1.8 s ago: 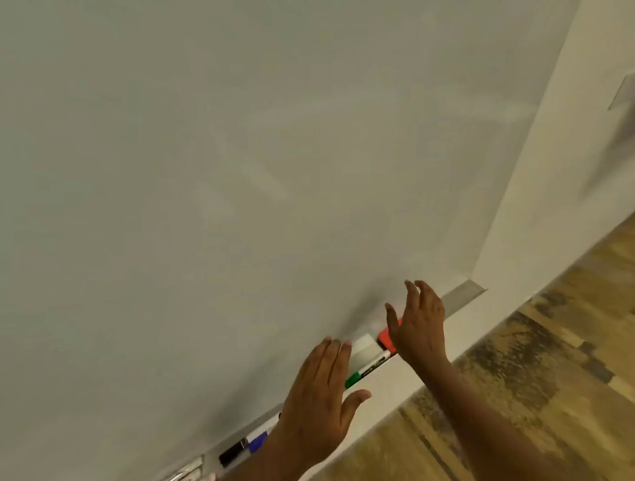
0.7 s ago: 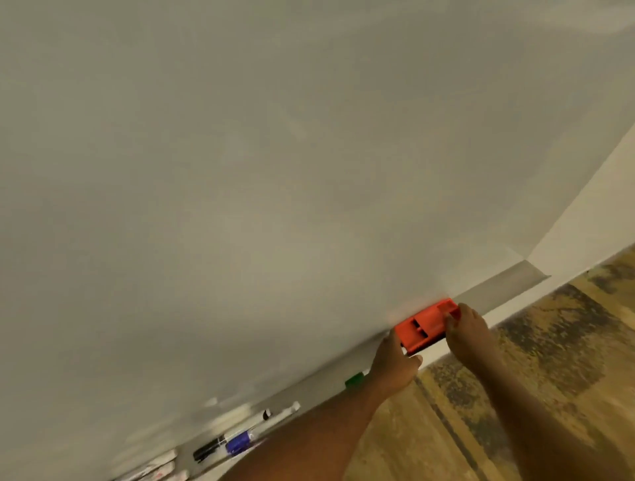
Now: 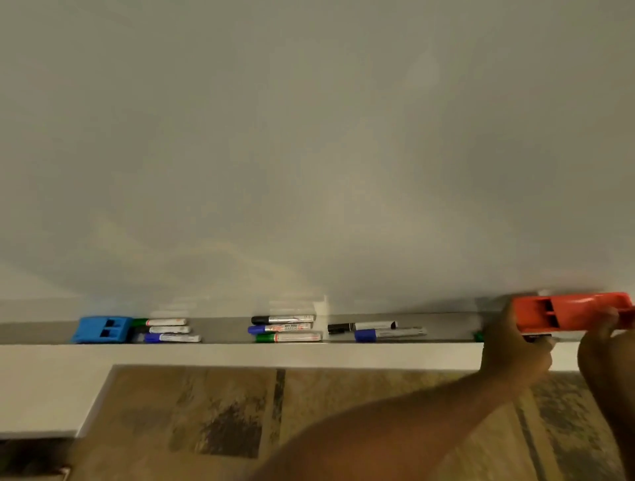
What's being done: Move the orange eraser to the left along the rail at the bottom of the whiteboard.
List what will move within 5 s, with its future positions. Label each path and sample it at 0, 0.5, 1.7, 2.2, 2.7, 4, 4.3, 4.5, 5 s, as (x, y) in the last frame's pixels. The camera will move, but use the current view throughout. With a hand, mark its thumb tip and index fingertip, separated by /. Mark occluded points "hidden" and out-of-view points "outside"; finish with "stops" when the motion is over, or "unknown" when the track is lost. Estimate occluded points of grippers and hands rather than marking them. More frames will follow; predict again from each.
orange eraser: hidden hidden (216, 313) (216, 323) (219, 326) (237, 326) (238, 328) (239, 327) (228, 329)

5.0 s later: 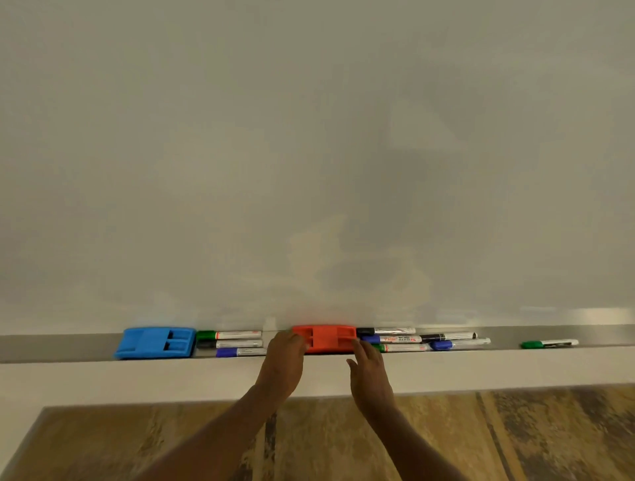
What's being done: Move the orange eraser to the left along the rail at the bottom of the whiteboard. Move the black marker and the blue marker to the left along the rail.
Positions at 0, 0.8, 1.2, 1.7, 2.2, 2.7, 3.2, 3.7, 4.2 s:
slim blue-capped marker: (460, 343) (460, 343) (470, 343) (467, 345) (464, 343) (421, 339) (325, 333) (255, 334) (239, 334)
left hand: (302, 342)/(305, 346) (432, 349)/(426, 343) (460, 351)/(449, 342) (451, 353)/(441, 342) (452, 351)/(440, 342) (394, 352)/(408, 350) (295, 338)/(292, 330) (220, 344)/(222, 333) (214, 343)/(212, 334)
right hand: (350, 365)/(353, 338) (466, 354)/(475, 340) (492, 345)/(496, 339) (488, 343)/(485, 340) (487, 342)/(486, 337) (447, 338)/(444, 329) (356, 339)/(353, 326) (288, 339)/(281, 332) (267, 337)/(259, 327)

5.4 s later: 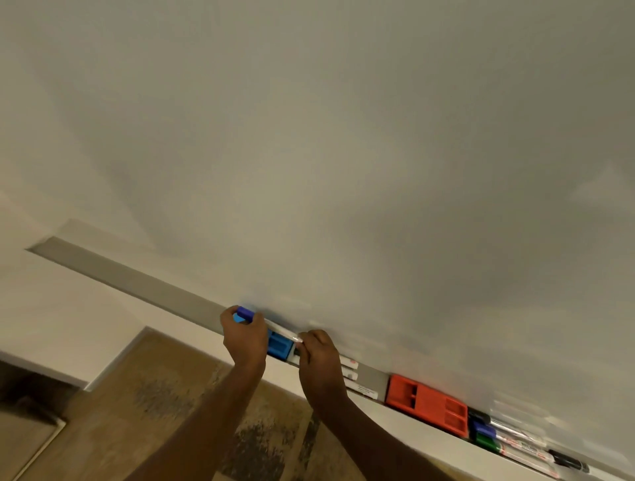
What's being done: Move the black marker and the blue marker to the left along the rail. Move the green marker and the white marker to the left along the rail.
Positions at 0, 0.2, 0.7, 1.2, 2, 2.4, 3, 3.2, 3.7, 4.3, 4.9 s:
slim blue-capped marker: (270, 324) (254, 319) (208, 303) (218, 313) (194, 311) (198, 315) stops
thick blue-capped marker: (356, 388) (356, 388) (356, 388) (330, 374) (333, 376) (336, 377) (345, 377) (369, 384) (466, 422) (562, 470) (551, 462)
left hand: (259, 313)/(239, 308) (245, 309)/(219, 301) (203, 293)/(177, 289) (203, 301)/(187, 300) (218, 310)/(200, 309) (232, 319)/(216, 317) (316, 355)/(313, 355) (354, 373)/(349, 368) (464, 413)/(463, 411) (528, 480)/(524, 466) outside
right hand: (300, 346)/(294, 336) (280, 339)/(278, 327) (315, 365)/(310, 352) (339, 376)/(332, 366) (335, 385)/(332, 371) (341, 388)/(336, 370) (363, 396)/(351, 376) (389, 408)/(375, 385) (492, 463)/(489, 438) outside outside/(591, 474)

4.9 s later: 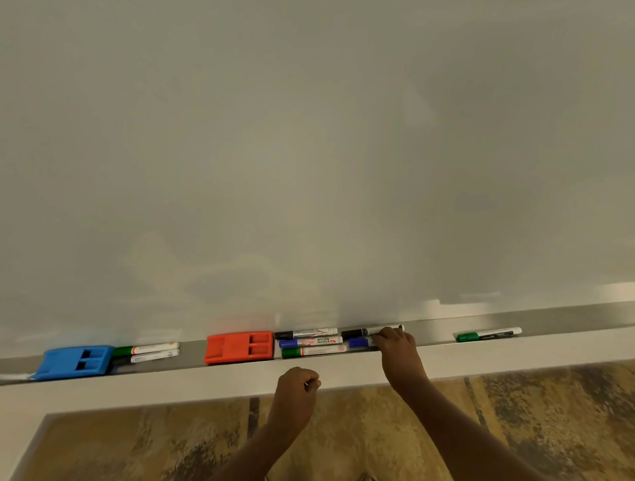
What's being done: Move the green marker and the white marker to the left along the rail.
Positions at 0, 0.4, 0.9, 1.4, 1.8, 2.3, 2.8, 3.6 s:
thick blue-capped marker: (368, 342) (369, 343) (392, 343) stops
green-capped marker: (315, 350) (315, 350) (315, 350) (315, 350) (315, 350) (308, 351) (311, 350) (266, 346)
left hand: (314, 380)/(315, 372) (307, 377)/(308, 368) (287, 373)/(291, 368) (254, 379)/(261, 374) (253, 375)/(260, 374) (288, 366)/(281, 349) (291, 366)/(282, 345) (245, 349)/(242, 338)
right hand: (381, 348)/(371, 336) (383, 352)/(372, 336) (360, 360)/(350, 350) (338, 364)/(327, 356) (331, 361)/(325, 354) (337, 357)/(336, 353) (342, 352)/(330, 343) (307, 357)/(294, 338)

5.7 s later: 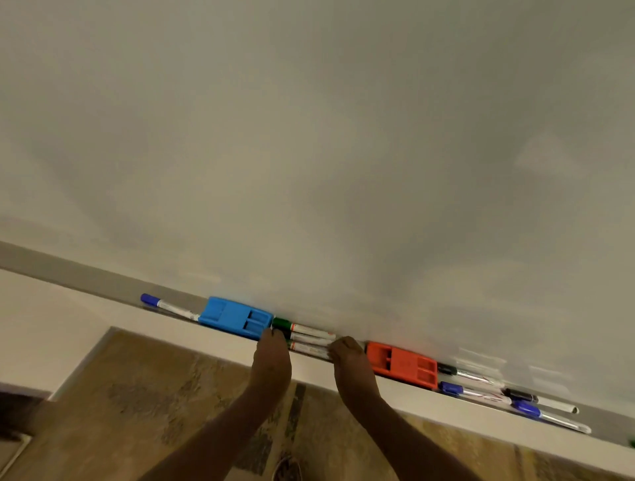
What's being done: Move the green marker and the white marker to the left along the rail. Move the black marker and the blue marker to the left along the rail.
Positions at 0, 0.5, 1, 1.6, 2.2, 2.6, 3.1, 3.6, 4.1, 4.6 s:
green-capped marker: (306, 349) (322, 356) stops
black-capped marker: (305, 339) (310, 340) (317, 341) (384, 357) (487, 387) (490, 388) (487, 388) (498, 393) stops
left hand: (277, 345)/(279, 337) (289, 342)/(285, 337) (291, 349)/(286, 335) (346, 374)/(347, 351) (445, 387)/(452, 370) (460, 400)/(458, 377) (460, 408)/(456, 381) (472, 406)/(472, 377) (526, 437)/(523, 410) (541, 444)/(523, 406)
right hand: (334, 357)/(327, 348) (340, 350)/(330, 339) (353, 356)/(340, 343) (416, 372)/(414, 355) (517, 405)/(509, 390) (519, 405)/(513, 385) (519, 412)/(505, 388) (526, 417)/(513, 397) (595, 442)/(599, 425) (584, 435)/(587, 422)

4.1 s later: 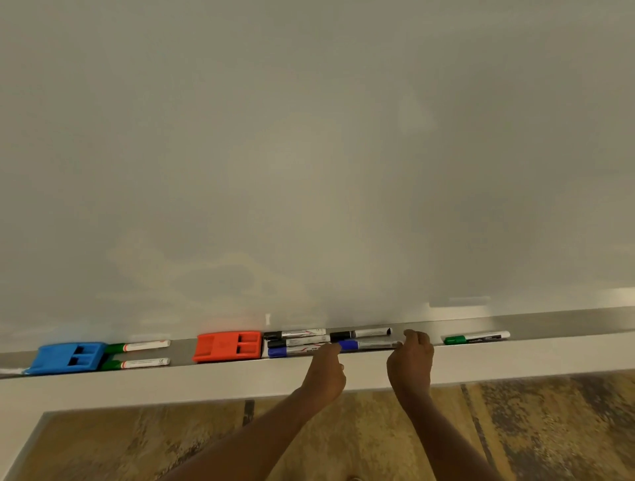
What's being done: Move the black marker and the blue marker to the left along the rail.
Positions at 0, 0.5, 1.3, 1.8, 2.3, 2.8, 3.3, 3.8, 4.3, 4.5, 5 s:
thick blue-capped marker: (370, 345) (371, 344) (373, 344) (372, 342) (330, 336) (235, 343) (132, 346) (50, 352) (13, 355) stops
left hand: (336, 369)/(339, 347) (351, 371)/(340, 344) (354, 368)/(345, 342) (355, 369)/(344, 339) (306, 335)/(297, 329) (209, 338)/(199, 336) (109, 341)/(86, 342) outside/(6, 352) outside outside outside
right hand: (400, 352)/(404, 336) (397, 349)/(402, 337) (397, 351)/(399, 340) (401, 346)/(399, 339) (366, 341)/(358, 335) (266, 352)/(261, 344) (157, 356)/(150, 352) (61, 357)/(58, 359) (25, 360)/(27, 357) (32, 363)/(28, 361) (38, 367)/(30, 361)

